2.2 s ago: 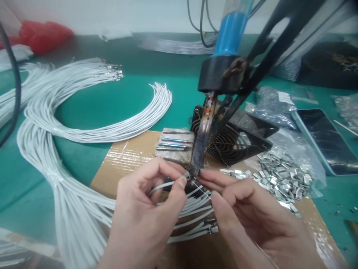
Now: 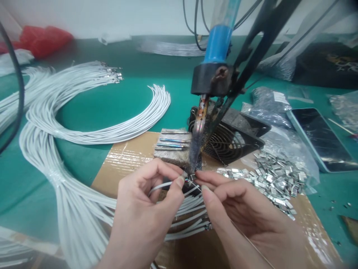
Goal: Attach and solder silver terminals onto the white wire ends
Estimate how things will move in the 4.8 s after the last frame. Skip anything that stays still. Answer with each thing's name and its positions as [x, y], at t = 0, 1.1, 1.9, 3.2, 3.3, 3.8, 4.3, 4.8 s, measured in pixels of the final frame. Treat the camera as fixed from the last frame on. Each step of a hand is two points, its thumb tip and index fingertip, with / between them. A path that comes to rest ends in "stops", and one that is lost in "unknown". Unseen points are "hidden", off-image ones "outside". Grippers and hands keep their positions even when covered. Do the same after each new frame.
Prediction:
thin solder wire: [202, 193] [224, 209] [228, 218] [226, 219] [226, 219] [337, 229] [336, 248] [334, 250]
right hand: [201, 186]/[208, 206] [201, 190]/[206, 207] [203, 190]/[208, 206] [201, 190]/[204, 205] [200, 190]/[204, 206] outside/[308, 203] [352, 222]/[289, 215] [346, 223]/[284, 216]

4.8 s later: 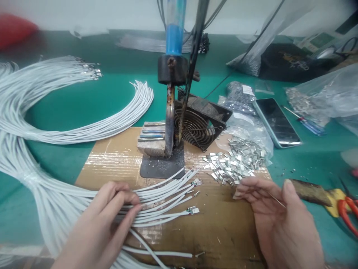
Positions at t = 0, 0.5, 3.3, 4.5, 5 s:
white wire: hidden [165, 229] [119, 244] [132, 245] [134, 227]
thin solder wire: [275, 200] [261, 223] outside [216, 268] [215, 261]
red-handled scissors: [348, 207] [348, 207] [200, 251] [193, 251] [251, 255]
left hand: [136, 203]/[138, 205] [184, 223]/[183, 235] [153, 227]/[160, 229] [165, 233]/[174, 230] [161, 209]/[165, 217]
right hand: [282, 179]/[246, 183] [225, 183]/[224, 182] [201, 242]/outside [190, 226]/[196, 255] unknown

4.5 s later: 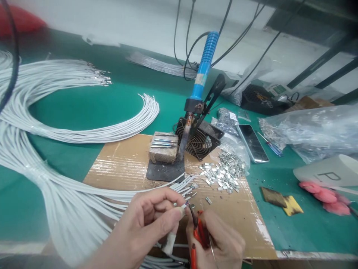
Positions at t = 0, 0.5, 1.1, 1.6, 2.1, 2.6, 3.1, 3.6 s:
white wire: [162, 220] [158, 212] [164, 215] [165, 212] [163, 207] [164, 208] [166, 211] [168, 209]
thin solder wire: [213, 248] [213, 240] [215, 229] [212, 224] [231, 216] [220, 224] [224, 226] [230, 213]
red-handled scissors: [197, 233] [239, 228] [308, 218] stops
left hand: [191, 205]/[188, 213] [181, 195]/[178, 207] [194, 206]/[181, 218] [193, 198]/[181, 217] [192, 194]/[178, 213] [191, 194]/[178, 214] [197, 201]/[178, 219] [192, 217]/[180, 226]

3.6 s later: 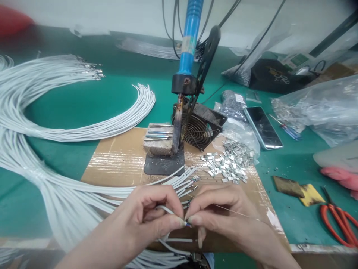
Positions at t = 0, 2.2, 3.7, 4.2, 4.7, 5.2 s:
white wire: [161, 208] [161, 206] [159, 189] [158, 192] [159, 194] [161, 196]
silver terminal: hidden hidden [226, 178] [227, 179] [193, 185] [187, 187]
thin solder wire: [232, 211] [240, 193] [269, 218] [273, 218] [231, 203] [227, 203]
left hand: [188, 216]/[176, 225] [189, 186]/[185, 208] [182, 173]/[174, 182] [185, 180]/[176, 186] [182, 178]/[173, 191] [183, 183]/[177, 193]
right hand: [187, 218]/[187, 222] [184, 190]/[196, 197] [230, 175]/[233, 183] [229, 180]/[232, 181] [194, 179]/[194, 184] [186, 184]/[188, 187]

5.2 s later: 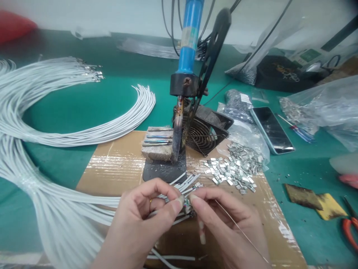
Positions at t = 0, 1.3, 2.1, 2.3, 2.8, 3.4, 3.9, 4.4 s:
white wire: [159, 212] [153, 195] [150, 178] [149, 176] stops
silver terminal: [189, 202] [179, 185] [175, 168] [175, 166] stops
thin solder wire: [236, 225] hidden hidden [188, 180] stops
left hand: [184, 197]/[177, 209] [179, 185]/[172, 194] [172, 168]/[168, 174] [173, 164]/[169, 170] stops

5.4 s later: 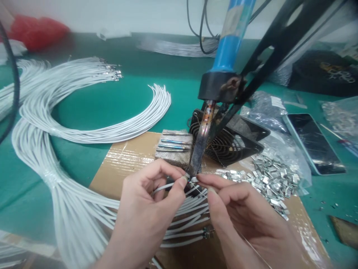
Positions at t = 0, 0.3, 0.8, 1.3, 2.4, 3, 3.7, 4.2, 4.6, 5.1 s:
thin solder wire: [207, 197] [206, 197] [206, 198] [207, 200] [205, 197] [205, 197] [205, 197] [228, 223] stops
left hand: [191, 177]/[186, 185] [189, 177]/[185, 185] [190, 179]/[186, 187] [186, 182]/[185, 190] [182, 180]/[183, 189] [186, 180]/[184, 191] [185, 179]/[185, 189] [187, 180]/[185, 191] [185, 179]/[187, 190] [185, 183]/[185, 193]

